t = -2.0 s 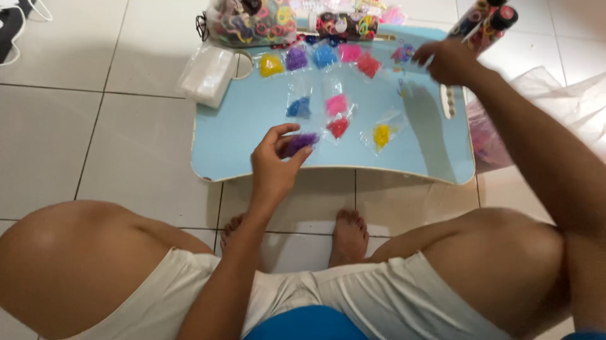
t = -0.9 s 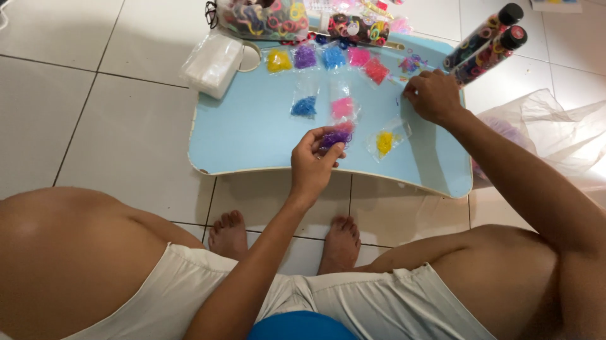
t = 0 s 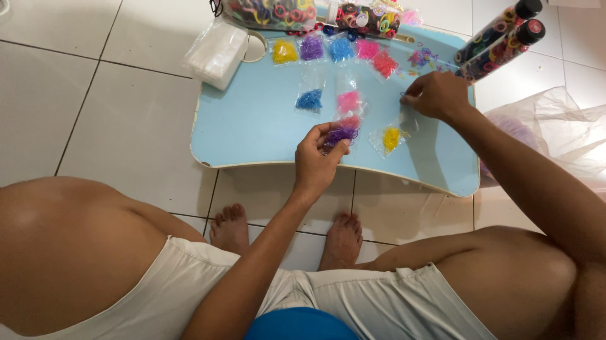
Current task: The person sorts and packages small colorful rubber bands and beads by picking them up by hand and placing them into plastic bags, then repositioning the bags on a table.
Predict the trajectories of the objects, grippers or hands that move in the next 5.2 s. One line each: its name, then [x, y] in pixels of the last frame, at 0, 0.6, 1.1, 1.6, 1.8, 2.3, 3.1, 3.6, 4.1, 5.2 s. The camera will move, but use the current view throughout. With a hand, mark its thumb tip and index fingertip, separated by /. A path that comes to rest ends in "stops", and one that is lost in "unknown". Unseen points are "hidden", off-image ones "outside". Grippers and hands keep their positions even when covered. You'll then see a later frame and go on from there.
small bag of purple rubber bands: [342, 135] [344, 137] [357, 144] [359, 144] [359, 143] [358, 146] [359, 144] [359, 142] [356, 137] [305, 112]
left hand: [346, 142]/[339, 127] [348, 145]/[340, 127] [360, 153]/[356, 132] [362, 154]/[359, 132] [363, 152]/[357, 130] [363, 155]/[359, 130] [366, 152]/[359, 131] [363, 149]/[354, 128] [359, 145]/[350, 123] [311, 121]/[297, 108]
right hand: [408, 98]/[409, 95] [405, 89]/[407, 88] [385, 101]/[384, 99] [380, 118]/[372, 120] [402, 115]/[373, 119] [396, 143]/[360, 139] [395, 145]/[363, 144] [392, 144]/[367, 142] [396, 115]/[366, 108] [411, 92]/[415, 84]

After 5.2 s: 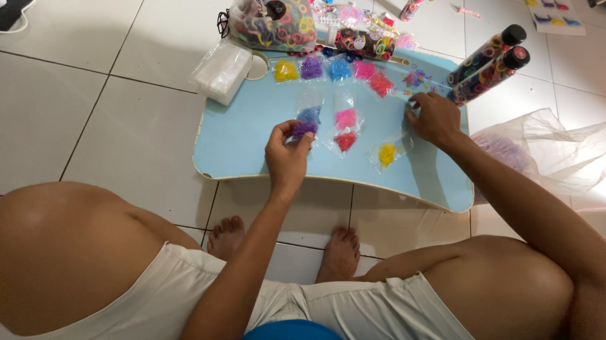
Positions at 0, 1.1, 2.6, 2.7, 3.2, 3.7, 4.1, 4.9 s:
small bag of purple rubber bands: [305, 127] [274, 127] stops
small bag of yellow rubber bands: [387, 154] [387, 154] [387, 154] [387, 154] [391, 150] [392, 147] [390, 137] [388, 122]
small bag of red rubber bands: [346, 141] [349, 138] [325, 149] stops
left hand: [310, 136]/[297, 123] [350, 170]/[350, 151] [386, 159]/[375, 131] [395, 159]/[381, 129] [390, 153]/[385, 139] [391, 147]/[388, 136] [394, 141]/[386, 128] [380, 128]/[379, 121]
right hand: [407, 110]/[410, 103] [410, 112]/[411, 108] [404, 114]/[404, 112] [403, 115]/[405, 113] [419, 130]/[417, 126] [405, 136]/[402, 136] [420, 129]/[398, 128] [397, 126]/[391, 116]

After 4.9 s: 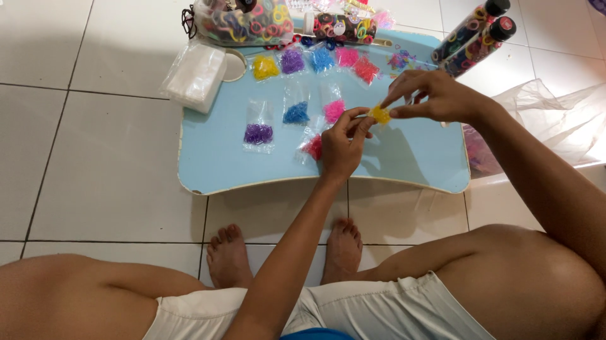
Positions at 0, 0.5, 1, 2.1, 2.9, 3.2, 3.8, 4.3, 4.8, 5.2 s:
small bag of yellow rubber bands: [381, 114] [380, 118] [377, 114] [378, 126] [382, 130] [383, 131] [381, 130] [386, 142] stops
left hand: [371, 118]/[368, 110] [369, 117]/[369, 109] [363, 115]/[364, 106] [384, 136]/[378, 123] [384, 139]/[381, 127] [385, 138]/[383, 125] [386, 136]/[382, 124] [387, 150]/[383, 141] stops
right hand: [388, 114]/[380, 104] [386, 114]/[377, 113] [387, 94]/[374, 103] [405, 107]/[395, 89] [436, 91]/[423, 76] [421, 96]/[414, 87] [404, 96]/[406, 96] [397, 78]/[398, 73] [396, 77]/[397, 74] [399, 81]/[401, 79]

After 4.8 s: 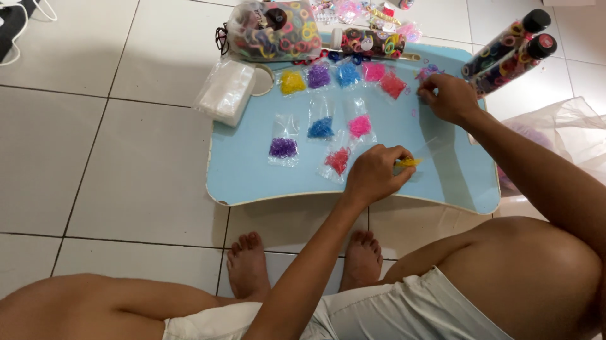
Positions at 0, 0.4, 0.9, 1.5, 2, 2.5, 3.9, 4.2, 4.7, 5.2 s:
small bag of pink rubber bands: [359, 126] [359, 126] [359, 126] [359, 126] [359, 126] [359, 126] [357, 123] [358, 124] [362, 124] [376, 132]
left hand: [410, 171]/[407, 161] [410, 169]/[406, 158] [406, 163]/[402, 146] [401, 161]/[399, 142] [400, 160]/[398, 142] [401, 161]/[398, 142] [394, 152]/[374, 134] [393, 154]/[373, 134] [392, 155]/[373, 134] [381, 143]/[362, 116]
right hand: [422, 92]/[423, 89] [424, 96]/[426, 93] [431, 97]/[427, 91] [418, 95]/[412, 89] [406, 87]/[412, 92] [406, 91]/[413, 91] [396, 87]/[399, 92] [357, 82]/[361, 91] [360, 86]/[366, 113] [379, 107]/[384, 121]

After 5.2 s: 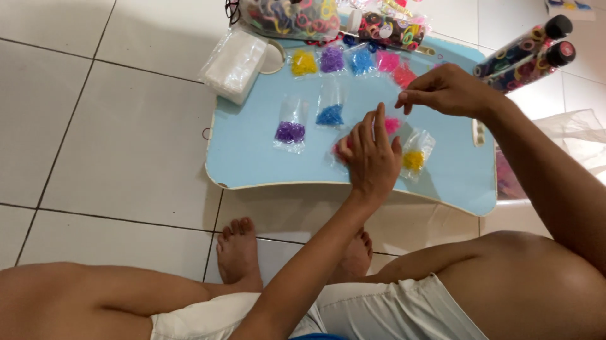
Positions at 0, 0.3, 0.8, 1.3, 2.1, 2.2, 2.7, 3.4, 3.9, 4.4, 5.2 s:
small bag of red rubber bands: [342, 148] [342, 148] [342, 148] [342, 148] [342, 148] [342, 148] [342, 148] [371, 139] [389, 133] [381, 128] [380, 128]
small bag of pink rubber bands: [390, 125] [380, 121] [384, 123] [381, 121] [372, 118] [369, 119] [366, 117] [369, 121] [368, 115] stops
left hand: [394, 136]/[381, 106] [405, 144]/[393, 117] [402, 149]/[390, 131] [402, 141]/[397, 114] [346, 159]/[343, 136] [346, 157]/[345, 134] [346, 153]/[344, 129] [380, 141]/[366, 113] [395, 145]/[384, 112] [382, 137]/[372, 114] [380, 136]/[372, 112]
right hand: [399, 98]/[401, 113] [390, 86]/[389, 99] [428, 95]/[433, 88] [429, 96]/[435, 95] [383, 121]/[378, 118] [378, 122]/[372, 120] [377, 123]/[368, 125] [385, 92]/[379, 95] [440, 99]/[435, 82] [453, 98]/[431, 81] [465, 102]/[444, 90]

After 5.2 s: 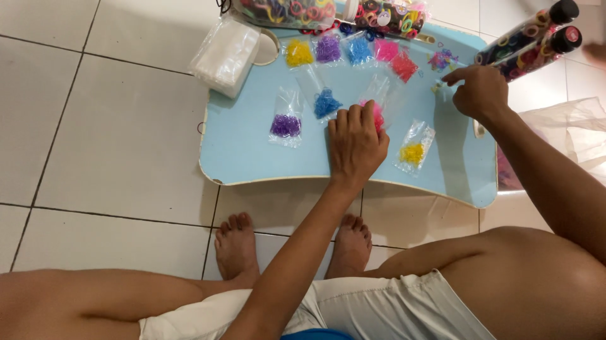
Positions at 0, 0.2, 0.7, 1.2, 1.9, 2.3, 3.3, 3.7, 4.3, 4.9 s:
small bag of yellow rubber bands: [412, 152] [412, 152] [412, 152] [412, 152] [412, 152] [416, 147] [443, 116] [416, 139] [421, 145] [419, 144]
small bag of red rubber bands: [379, 121] [379, 122] [379, 122] [373, 123] [365, 125] stops
left hand: [379, 129]/[371, 104] [380, 130]/[373, 104] [382, 130]/[373, 103] [375, 131]/[368, 101] [417, 159]/[395, 137] [416, 159]/[395, 139] [418, 138]/[400, 106] [417, 145]/[416, 127] [415, 151]/[412, 138] [413, 152]/[409, 134]
right hand: [467, 93]/[445, 80] [463, 95]/[441, 85] [464, 94]/[445, 84] [461, 97]/[439, 88] [434, 100]/[435, 100] [430, 123]/[426, 124] [472, 68]/[472, 66] [446, 111]/[435, 117] [441, 83]/[437, 77] [425, 87]/[420, 80]

